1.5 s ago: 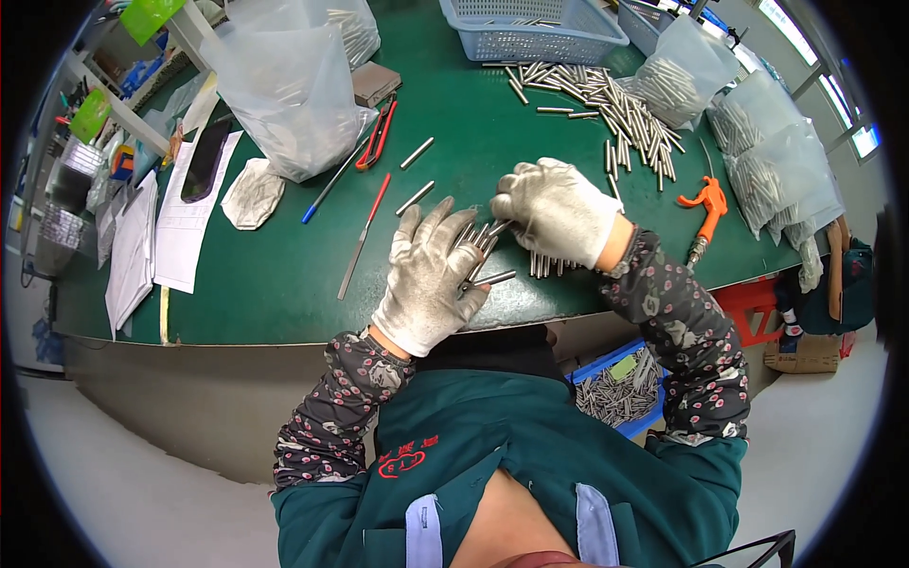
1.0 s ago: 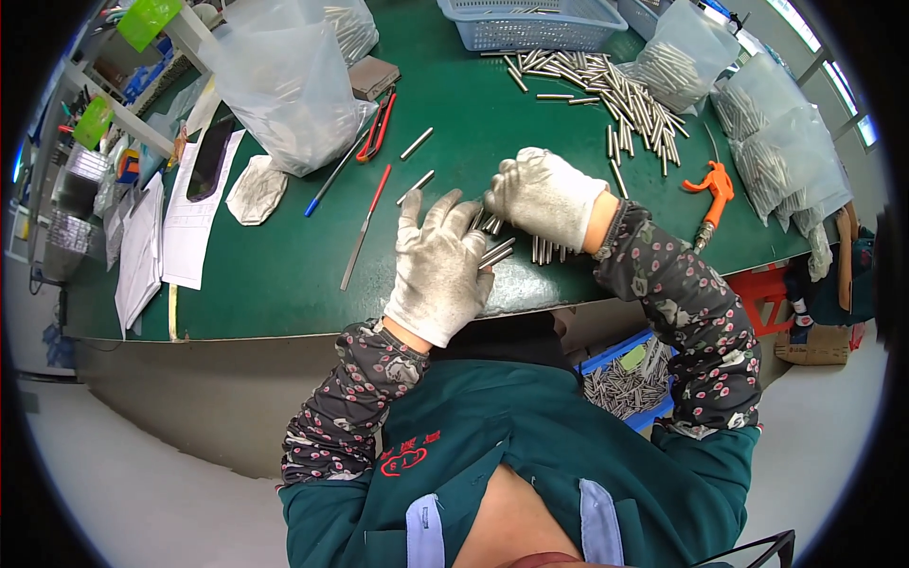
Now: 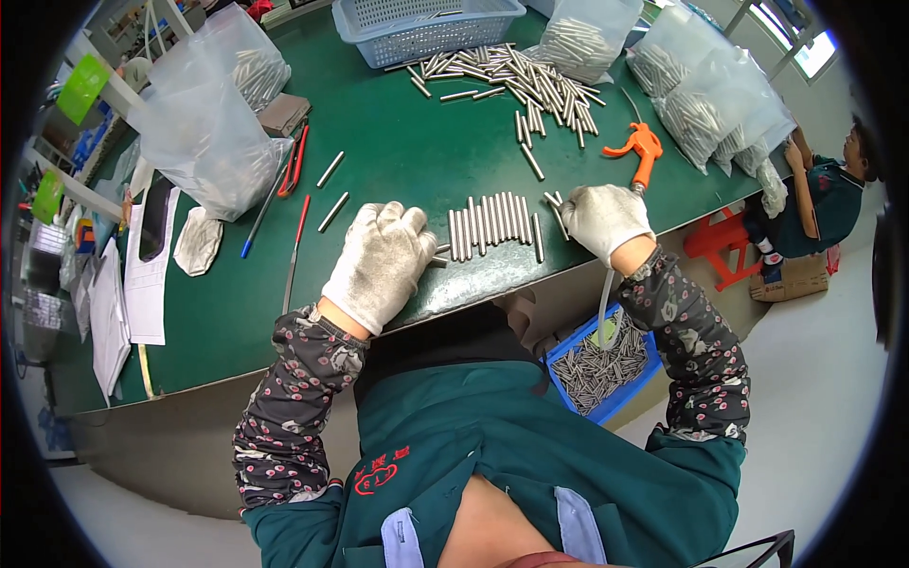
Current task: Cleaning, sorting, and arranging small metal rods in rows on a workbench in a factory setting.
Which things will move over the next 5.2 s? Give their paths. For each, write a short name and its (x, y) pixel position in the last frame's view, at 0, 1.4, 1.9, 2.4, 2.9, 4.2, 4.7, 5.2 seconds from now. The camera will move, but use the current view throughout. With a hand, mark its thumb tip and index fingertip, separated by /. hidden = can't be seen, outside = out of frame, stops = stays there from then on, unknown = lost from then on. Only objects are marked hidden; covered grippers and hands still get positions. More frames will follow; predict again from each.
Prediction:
row of metal rods: (491, 224) (491, 224) (501, 225) (500, 236) (493, 247) (487, 236) stops
handful of metal rods: (557, 210) (551, 207) (543, 222) hidden hidden hidden hidden hidden
left hand: (411, 256)/(412, 248) (431, 244)/(414, 236) (471, 282)/(468, 195) (471, 283)/(470, 216) (479, 286)/(465, 222) (393, 285)/(367, 231) (392, 288)/(370, 224) (397, 285)/(383, 228)
right hand: (567, 205)/(577, 216) (541, 247)/(550, 229) (544, 264)/(540, 190) (538, 279)/(514, 207) (514, 282)/(504, 213) (447, 214)/(445, 210) (437, 291)/(432, 274) (401, 261)/(407, 229)

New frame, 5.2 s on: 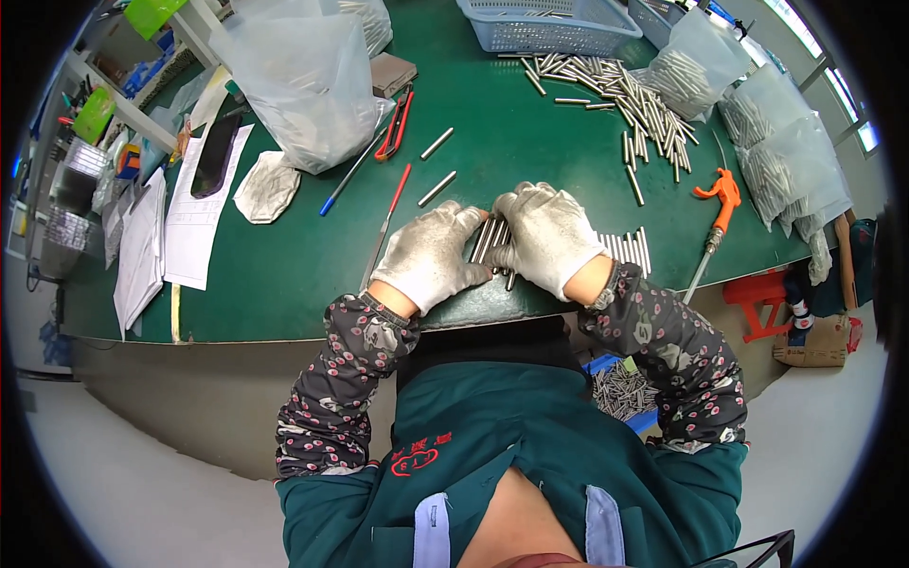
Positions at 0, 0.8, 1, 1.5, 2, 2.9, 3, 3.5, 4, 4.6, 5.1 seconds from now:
row of metal rods: (618, 251) (618, 251) (618, 251) (557, 256) (528, 273) (511, 273) (497, 276) (491, 276) (483, 288) (439, 286) (455, 291)
small metal rod: (438, 142) (452, 155) (454, 188) hidden hidden hidden hidden hidden hidden hidden hidden
small metal rod: (436, 189) (448, 164) (446, 197) hidden hidden hidden hidden hidden hidden hidden hidden
handful of metal rods: hidden hidden hidden hidden hidden hidden hidden hidden hidden (645, 148) (608, 159)
left hand: (484, 277)/(480, 215) (443, 175)/(436, 152) (434, 200)/(436, 186) (459, 277)/(487, 246) (501, 304)/(502, 238) (461, 314)/(482, 255) (450, 319)/(466, 255) (470, 321)/(464, 238) (469, 318)/(471, 242) (414, 332)/(413, 254) (502, 280)/(529, 192)
right hand: (494, 253)/(504, 222) (508, 295)/(513, 279) (565, 264)/(574, 254) (521, 307)/(532, 219) (524, 297)/(529, 233) (567, 254)/(586, 261) (553, 256)/(574, 261) (506, 318)/(512, 237) (493, 317)/(488, 244) (477, 283)/(477, 196) (588, 203)/(596, 163)

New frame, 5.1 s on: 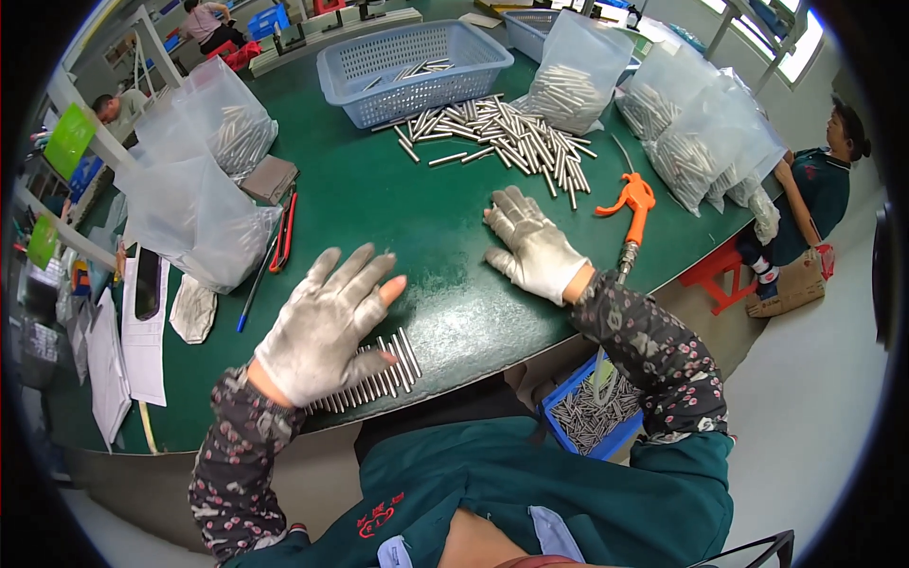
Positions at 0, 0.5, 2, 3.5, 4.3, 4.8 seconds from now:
row of metal rods: (372, 375) (372, 375) (372, 375) (421, 357) (412, 366) (412, 366)
handful of metal rods: (494, 210) (482, 271) (477, 280) hidden hidden hidden
handful of metal rods: hidden hidden (574, 175) (574, 175) (570, 179) (496, 251)
left hand: (398, 364)/(404, 277) (445, 305)/(472, 243) (457, 282)/(477, 256) (410, 396)/(404, 321) (456, 339)/(468, 267) (465, 311)/(476, 243)
right hand: (487, 257)/(491, 211) (512, 313)/(519, 293) (520, 264)/(500, 260) (451, 382)/(443, 321) (554, 181)/(568, 172) (511, 268)/(530, 241)

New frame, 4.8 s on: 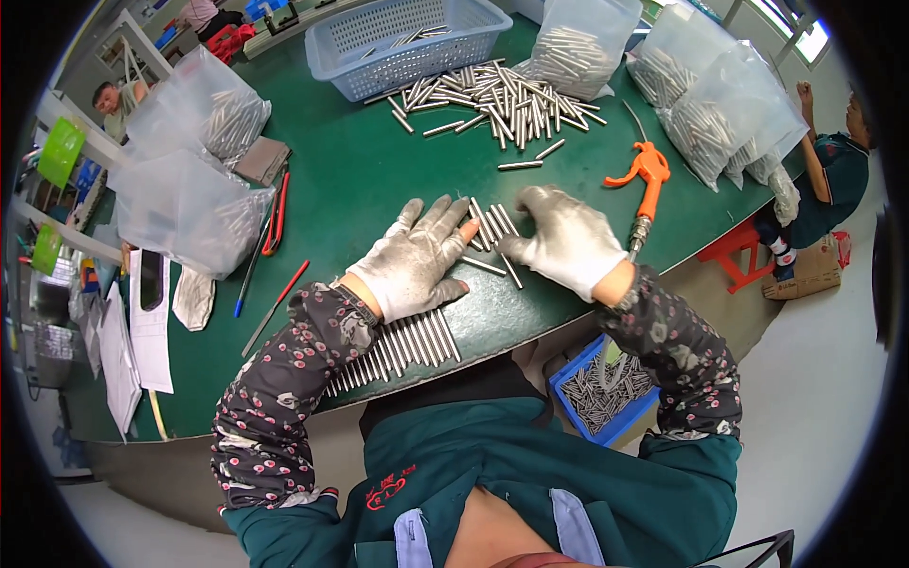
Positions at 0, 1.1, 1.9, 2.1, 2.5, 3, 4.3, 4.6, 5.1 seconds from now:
gray-brown sanding block: (261, 160) (261, 160) (261, 160) (261, 160) (261, 160) (261, 160) (258, 163) (270, 146) (356, 214)
single metal rod: hidden hidden hidden hidden (495, 210) (499, 196) (343, 254) (346, 249) (346, 243)
handful of metal rods: (491, 227) (513, 227) stops
left hand: (462, 289)/(472, 217) (484, 263)/(493, 206) (475, 262)/(482, 221) (477, 246)/(483, 212) (489, 219)/(495, 207) (504, 203)/(500, 201) (324, 252)/(326, 249) (325, 247)/(327, 243) (323, 239)/(326, 237)
right hand: (508, 245)/(529, 215) (546, 223)/(554, 225) (529, 195)/(528, 186) (540, 219)/(544, 208) (529, 249)/(542, 240) (530, 249)/(539, 237) (276, 176)/(283, 141) (279, 154)/(279, 134) (383, 230)/(377, 180)

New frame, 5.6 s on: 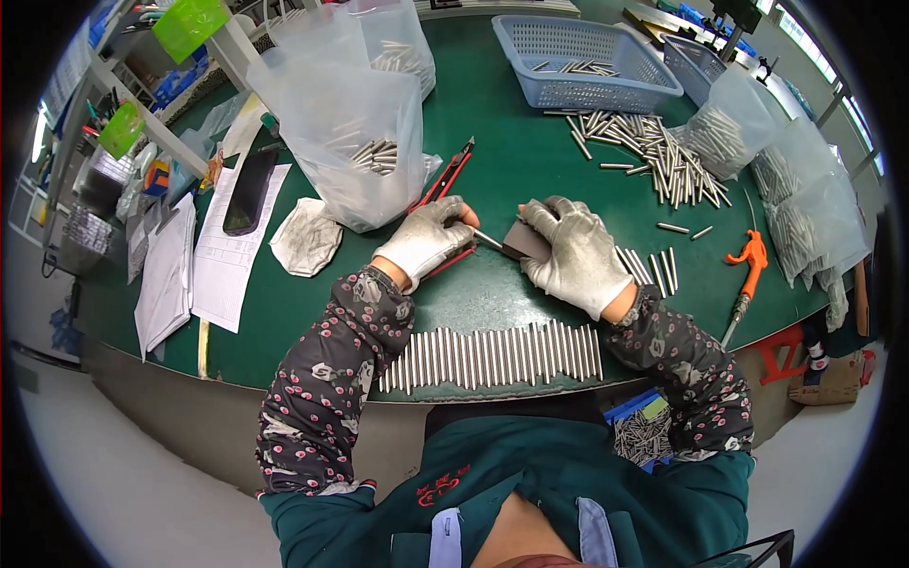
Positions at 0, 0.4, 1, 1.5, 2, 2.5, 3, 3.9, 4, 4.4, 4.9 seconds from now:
gray-brown sanding block: (527, 240) (525, 244) (525, 243) (528, 238) (528, 240) (501, 235) (491, 238) (498, 237) (531, 206) (510, 245) (519, 222)
single metal rod: (490, 240) (488, 245) (485, 242) (486, 239) (486, 242) (467, 235) (463, 234) (470, 234) (496, 248) (484, 240) (493, 246)
right hand: (534, 255)/(530, 210) (532, 264)/(526, 212) (529, 263)/(526, 213) (531, 258)/(530, 207) (533, 260)/(530, 209) (505, 256)/(502, 213) (495, 250)/(494, 224) (500, 252)/(501, 228) (517, 230)/(523, 212) (516, 250)/(513, 222) (519, 253)/(517, 209)

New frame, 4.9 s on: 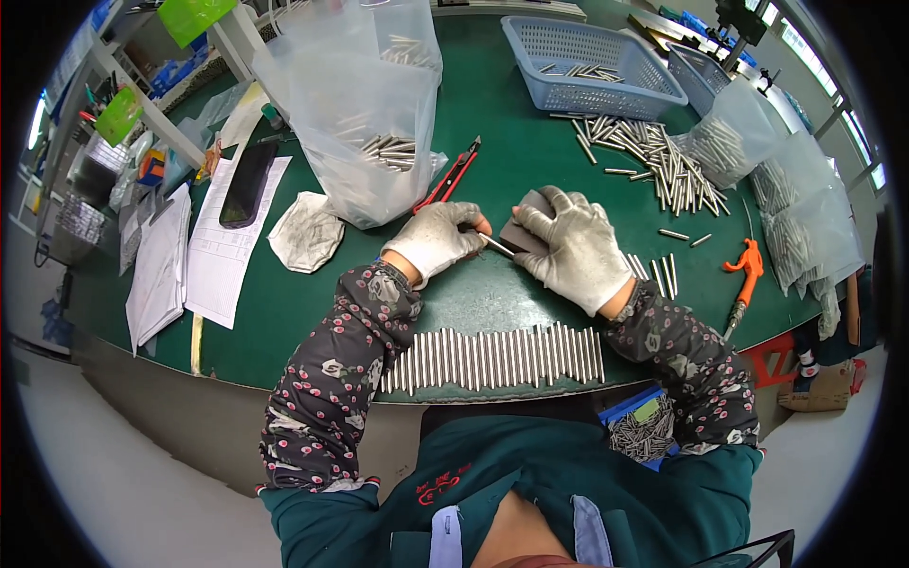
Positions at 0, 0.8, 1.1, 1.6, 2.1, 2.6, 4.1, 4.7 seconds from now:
gray-brown sanding block: (527, 223) (516, 209) (534, 200) (526, 202) (548, 188) (562, 198) stops
single metal rod: (497, 246) (492, 239) (503, 248) (502, 250) (503, 246) (515, 221) (518, 231) (569, 268)
left hand: (481, 243)/(482, 236) (478, 240)/(478, 231) (479, 242)/(481, 233) (482, 240)/(483, 230) (482, 242)/(481, 235) (502, 224)/(508, 204) (528, 243)/(524, 238) (484, 241)/(483, 231)
right hand: (524, 254)/(523, 209) (509, 236)/(511, 198) (512, 235)/(517, 205) (509, 241)/(511, 210) (538, 216)/(539, 171) (527, 253)/(529, 250) (529, 263)/(522, 269) (586, 296)/(589, 299)

